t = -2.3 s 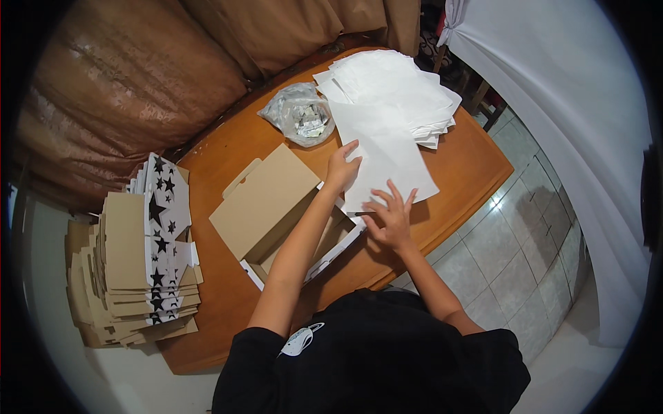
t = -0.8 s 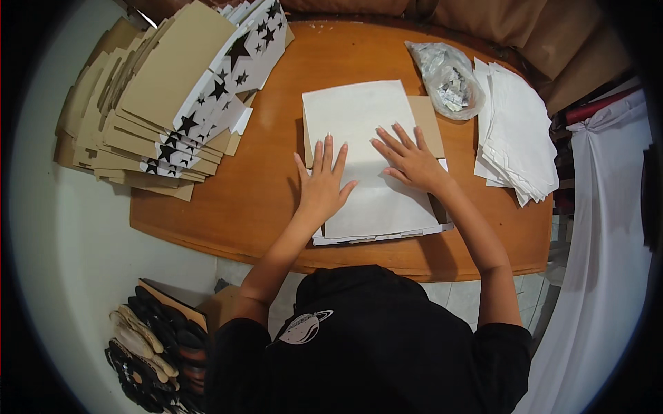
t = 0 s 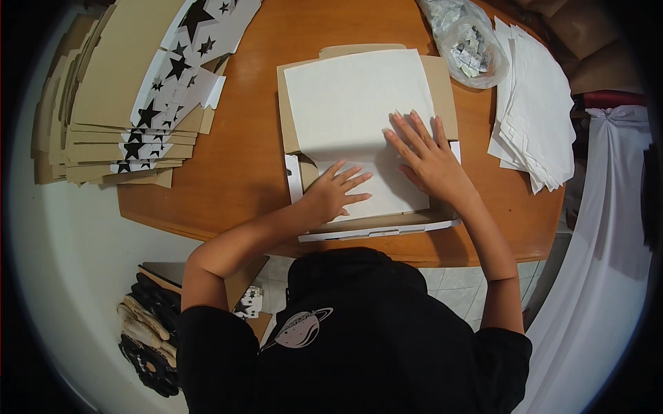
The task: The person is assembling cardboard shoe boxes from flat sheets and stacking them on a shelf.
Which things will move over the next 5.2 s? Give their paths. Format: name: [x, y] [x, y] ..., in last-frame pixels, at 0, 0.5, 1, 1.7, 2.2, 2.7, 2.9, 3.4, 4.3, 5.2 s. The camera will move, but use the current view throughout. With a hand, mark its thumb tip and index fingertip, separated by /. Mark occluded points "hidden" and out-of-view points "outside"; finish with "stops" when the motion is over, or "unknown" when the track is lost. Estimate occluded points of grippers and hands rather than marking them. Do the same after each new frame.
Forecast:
star-patterned shoe box: [371, 171] [371, 171] [371, 171] [371, 171] [377, 162] [372, 158] stops
white tissue paper sheet: [363, 140] [361, 142] [367, 147] [364, 147] [370, 145] [371, 151] [371, 151] [371, 151] [369, 144] [369, 138]
small silica gel packet: hidden hidden hidden hidden hidden hidden hidden hidden [461, 118] [323, 186]
left hand: [345, 216]/[371, 196] [337, 217]/[365, 204] [320, 193]/[366, 186] [341, 177]/[358, 141] [404, 126]/[418, 93] [451, 87]/[457, 77] [452, 86]/[456, 74] [449, 83]/[447, 66] [364, 113]/[357, 78] [307, 132]/[283, 107]
right hand: [407, 167]/[388, 132] [407, 202]/[378, 181] [413, 193]/[386, 175] [406, 162]/[395, 130] [445, 115]/[451, 93] [463, 80]/[465, 73] [465, 77]/[466, 74] [461, 64]/[462, 50] [470, 131]/[483, 122] [431, 118]/[449, 95]

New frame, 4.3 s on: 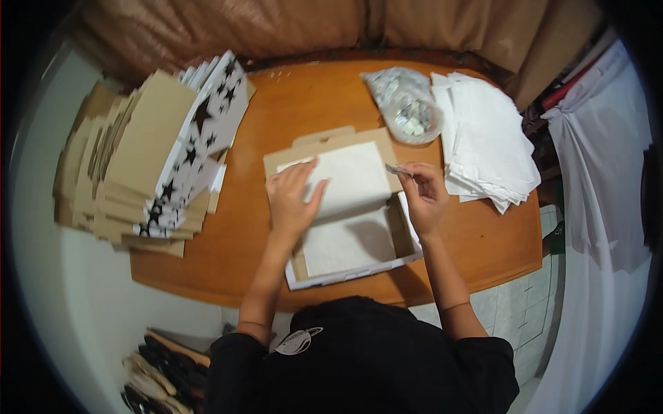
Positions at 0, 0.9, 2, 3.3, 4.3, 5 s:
white tissue paper sheet: [340, 210] [341, 207] [351, 240] [346, 241] hidden hidden
small silica gel packet: [397, 170] [307, 247] hidden hidden hidden hidden
left hand: [325, 184]/[316, 160] [289, 205]/[271, 189] [281, 233]/[290, 225] [303, 239]/[269, 215] [289, 278]/[272, 236] [313, 261]/[273, 240]
right hand: [399, 176]/[406, 166] [384, 179]/[397, 156] [404, 217]/[403, 215] [390, 223]/[390, 199] [402, 264]/[400, 226] [375, 254]/[392, 228]

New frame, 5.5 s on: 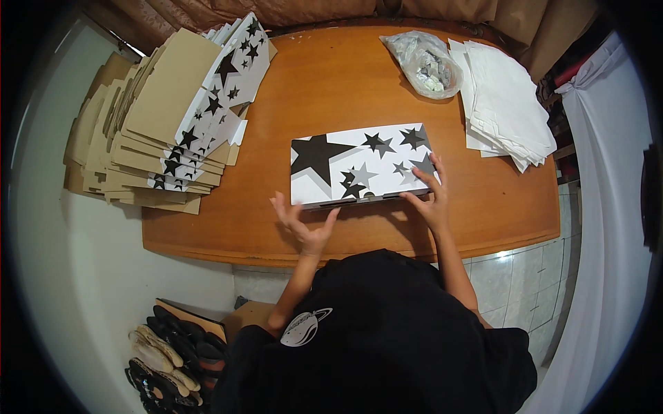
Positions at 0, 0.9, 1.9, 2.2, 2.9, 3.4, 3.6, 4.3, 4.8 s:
left hand: [332, 208]/[295, 197] [349, 212]/[346, 202] [356, 203]/[345, 192] [354, 200]/[351, 193] [353, 196]/[352, 197] [351, 199]/[351, 190] [358, 189]/[359, 162] [364, 151]/[343, 119] [412, 202]/[433, 148]
right hand: [402, 195]/[414, 172] [406, 191]/[414, 170] [374, 196]/[374, 183] [371, 197]/[371, 186] [370, 197]/[370, 188] [372, 197]/[370, 187] [372, 201]/[370, 187] [405, 138]/[403, 119] [424, 201]/[428, 174]

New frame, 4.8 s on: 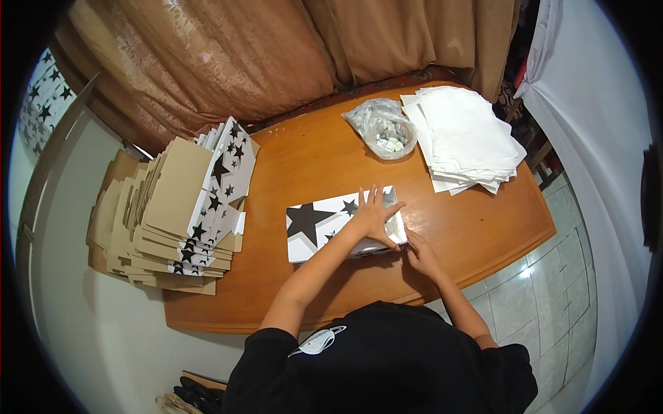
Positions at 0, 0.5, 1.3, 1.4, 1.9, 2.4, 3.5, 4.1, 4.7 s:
star-patterned shoe box: [345, 225] [315, 218] [64, 112] hidden hidden hidden hidden hidden hidden
left hand: [395, 253]/[403, 202] [352, 256]/[367, 198] [54, 210]/[33, 175] unknown
right hand: [407, 250]/[404, 226] [388, 208]/[371, 192] [126, 112]/[109, 63] [97, 97]/[77, 56] unknown

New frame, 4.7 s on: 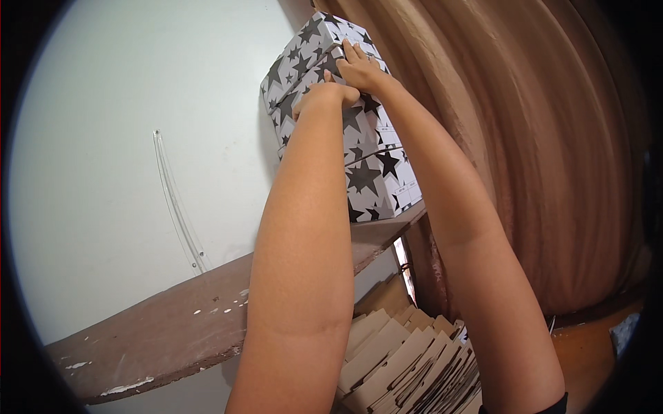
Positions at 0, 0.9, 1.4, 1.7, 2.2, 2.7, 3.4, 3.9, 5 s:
star-patterned shoe box: [499, 382] [499, 382] [506, 375] [503, 372] outside hidden hidden hidden hidden
left hand: [342, 101]/[322, 78] [492, 286]/[481, 250] outside/[502, 401] [500, 410]/[497, 403] unknown
right hand: [336, 63]/[339, 42] [496, 276]/[501, 240] outside/[515, 398] outside/[525, 413] unknown

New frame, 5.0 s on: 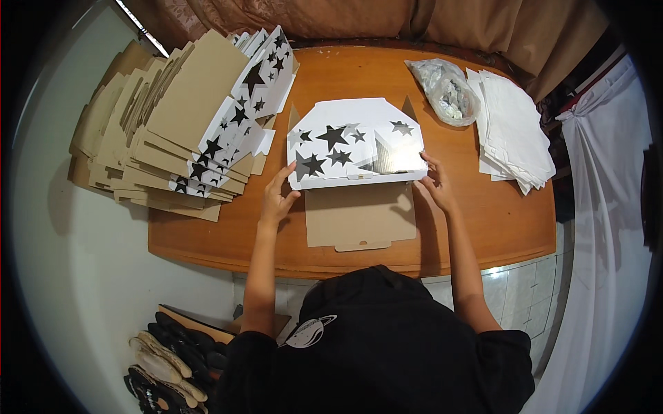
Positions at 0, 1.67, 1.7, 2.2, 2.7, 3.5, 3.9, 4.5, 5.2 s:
star-patterned shoe box: [356, 168] [351, 171] [352, 171] [354, 178] [355, 176] [352, 184] [354, 184] [352, 184] [358, 182]
left hand: [306, 189]/[293, 164] [294, 196]/[288, 193] [293, 194]/[287, 192] [317, 219]/[268, 182] [318, 221]/[299, 192] [316, 220]/[260, 196] [317, 219]/[320, 197] [323, 215]/[321, 191] [377, 219]/[377, 174]
right hand: [419, 178]/[423, 156] [413, 190]/[414, 182] [414, 187]/[413, 183] [415, 197]/[428, 158] [383, 142]/[390, 114] [402, 169]/[389, 160] [402, 171]/[389, 160] [404, 172]/[388, 159] [420, 197]/[452, 174]

